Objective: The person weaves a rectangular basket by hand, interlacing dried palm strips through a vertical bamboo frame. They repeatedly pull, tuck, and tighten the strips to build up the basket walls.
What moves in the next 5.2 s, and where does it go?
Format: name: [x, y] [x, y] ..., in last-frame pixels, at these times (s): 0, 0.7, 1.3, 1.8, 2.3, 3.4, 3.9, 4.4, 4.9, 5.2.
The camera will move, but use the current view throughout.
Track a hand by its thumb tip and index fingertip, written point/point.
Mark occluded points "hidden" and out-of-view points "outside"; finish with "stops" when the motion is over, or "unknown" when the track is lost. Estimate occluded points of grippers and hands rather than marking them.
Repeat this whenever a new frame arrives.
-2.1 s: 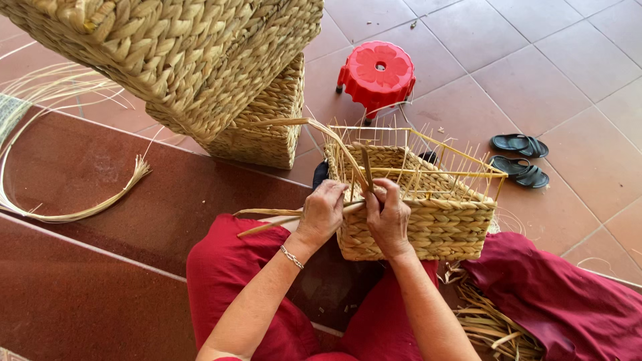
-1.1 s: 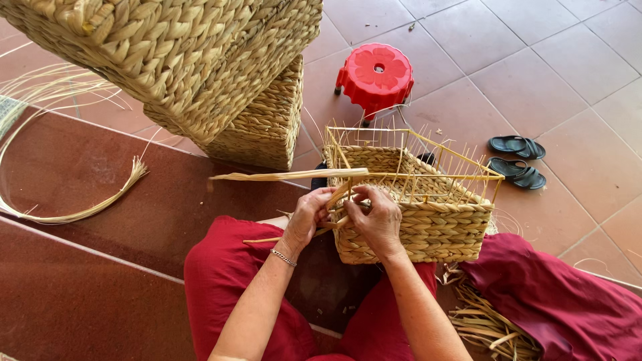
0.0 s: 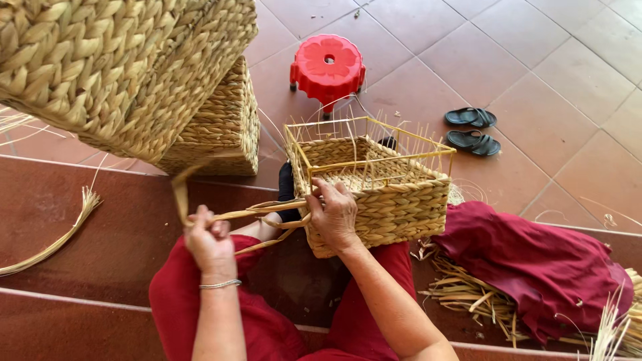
unfinished rectangular woven basket: [371, 191] [382, 187] [382, 185] [382, 184] [382, 184] [338, 204] [327, 212] [301, 240] [286, 236] [283, 236]
left hand: [195, 200]/[194, 207] [313, 202]/[309, 187] [311, 212]/[301, 207] [308, 210]/[302, 205] [300, 188]/[292, 174] [246, 195]/[229, 180] [235, 252]/[199, 237] [209, 274]/[172, 258] [297, 249]/[300, 240] [361, 230]/[367, 224]
right hand: [309, 196]/[313, 179] [319, 194]/[324, 185] [321, 193]/[322, 190] [323, 191]/[326, 189] [321, 195]/[328, 190] [446, 202]/[444, 191] [446, 196]/[445, 183] [415, 236]/[413, 222] [388, 235]/[389, 216] [390, 229]/[390, 222]

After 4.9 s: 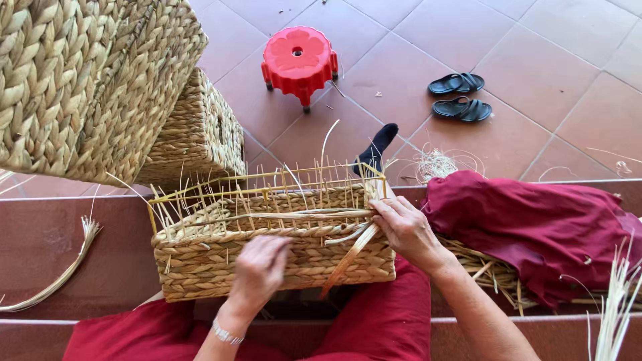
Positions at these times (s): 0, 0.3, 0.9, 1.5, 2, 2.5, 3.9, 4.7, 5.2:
left hand: [287, 247]/[288, 238] [350, 218]/[355, 211] [360, 206]/[360, 194] [357, 248]/[356, 230] [320, 240]/[323, 227] [350, 247]/[354, 235] [352, 193]/[349, 190] [356, 183]/[351, 182] [350, 202]/[346, 202]
right hand: [375, 219]/[372, 200] [378, 212]/[376, 205] [379, 213]/[378, 210] [370, 217]/[370, 216] [373, 213]/[375, 202] [373, 221]/[363, 211] [371, 218]/[371, 211] stops

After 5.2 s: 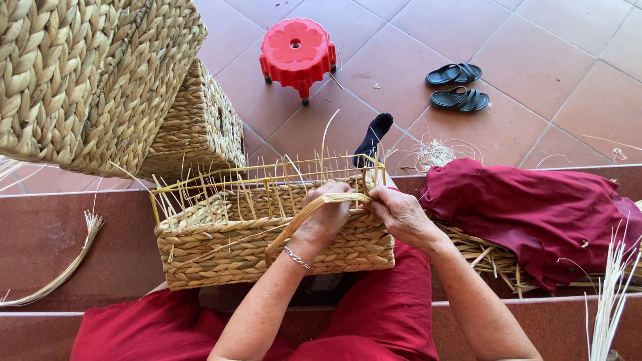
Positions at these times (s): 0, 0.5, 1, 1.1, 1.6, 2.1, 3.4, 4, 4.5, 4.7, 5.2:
left hand: [351, 191]/[348, 192] [356, 208]/[353, 204] [352, 229]/[345, 183] [341, 228]/[342, 189] [331, 217]/[326, 212] [331, 229]/[330, 229] [312, 221]/[307, 214] [352, 193]/[348, 196] [348, 235]/[351, 220] [310, 220]/[307, 198] [299, 230]/[289, 233]
right hand: [369, 204]/[370, 199] [369, 201]/[369, 197] [357, 202]/[361, 202] [361, 208]/[360, 204] [358, 208]/[363, 205] [362, 203]/[365, 201] [356, 214]/[355, 207] [363, 207]/[362, 201] [352, 211]/[350, 206] [354, 217]/[352, 211] [354, 211]/[353, 201]

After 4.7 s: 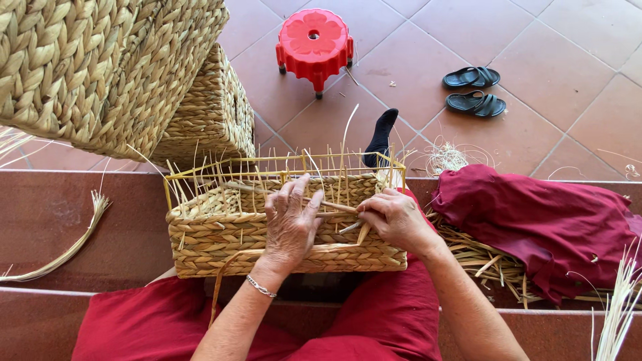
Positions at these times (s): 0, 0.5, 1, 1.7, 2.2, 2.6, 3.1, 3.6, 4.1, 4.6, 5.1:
unfinished rectangular woven basket: [286, 217] [281, 220] [270, 215] [286, 212] stops
dried palm strip: hidden hidden hidden [460, 256] [396, 278] [304, 255] [255, 261] [242, 247] [245, 238] [243, 232] [238, 236]
left hand: [319, 216]/[318, 194] [306, 226]/[297, 228] [273, 221]/[264, 219] [288, 233]/[281, 220] [308, 280]/[317, 271] [168, 258]/[174, 245] [332, 247]/[338, 233] [341, 210]/[339, 202] [361, 215]/[359, 213] [345, 246]/[341, 224] [332, 213]/[332, 202]
right hand: [364, 216]/[362, 211] [365, 211]/[364, 201] [445, 247]/[445, 244] [421, 264]/[417, 259] [305, 332]/[297, 318] [376, 252]/[356, 249] [305, 268]/[304, 260] [366, 211]/[368, 202] [373, 222]/[374, 217] [365, 202]/[364, 183] [359, 221]/[354, 205]

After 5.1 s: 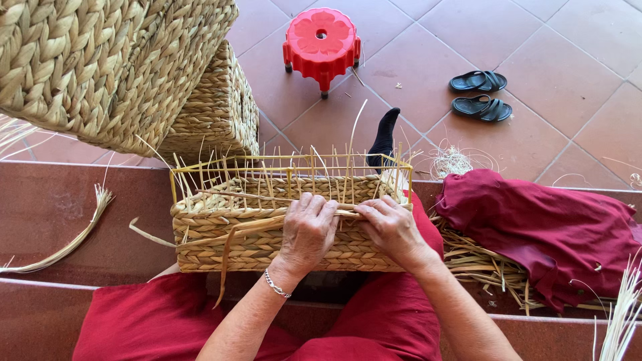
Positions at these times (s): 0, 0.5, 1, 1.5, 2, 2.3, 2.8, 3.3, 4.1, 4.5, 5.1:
dried palm strip: [241, 234] [244, 240] [221, 302] [303, 273] [298, 294] [303, 292] [305, 287] [308, 289] [309, 291] [308, 291] [257, 320]
left hand: [335, 213]/[336, 202] [349, 210]/[348, 202] [342, 219]/[351, 219] [300, 214]/[303, 199] [275, 232]/[277, 235] [259, 226]/[249, 216] [341, 200]/[337, 196] [356, 175]/[355, 171] [351, 167]/[351, 168] [348, 164]/[348, 165] [341, 265]/[334, 240]
right hand: [362, 222]/[358, 206] [366, 210]/[368, 205] [361, 208]/[363, 199] [356, 212]/[358, 212] [359, 206]/[362, 199] [358, 206]/[355, 197] [358, 212]/[353, 206] [361, 217]/[359, 214] [363, 218]/[360, 215] [362, 217]/[360, 215] [357, 215]/[352, 208]

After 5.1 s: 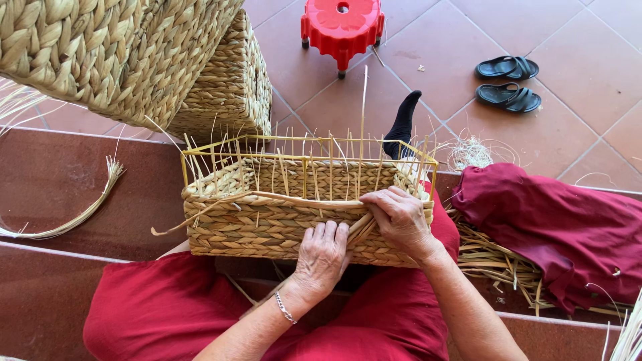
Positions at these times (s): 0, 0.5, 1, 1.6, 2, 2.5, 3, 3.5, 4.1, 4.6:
dried palm strip: [263, 301] [257, 235] [275, 154] [254, 233] [244, 230] [243, 236] [238, 236] [245, 243] [252, 245] [240, 238]
left hand: [349, 252]/[343, 228] [337, 220]/[343, 206] [366, 193]/[353, 190] [360, 234]/[365, 221] [332, 207]/[330, 188] [322, 209]/[315, 199] [313, 211]/[316, 202] [349, 181]/[346, 183] [339, 205]/[343, 190] [296, 211]/[299, 211]
right hand: [368, 204]/[364, 197] [367, 207]/[367, 198] [372, 199]/[372, 192] [364, 197]/[360, 189] [358, 202]/[362, 198] [360, 189]/[372, 171] [357, 206]/[353, 192] [364, 194]/[362, 188] [354, 195]/[350, 192] [352, 191]/[355, 191]

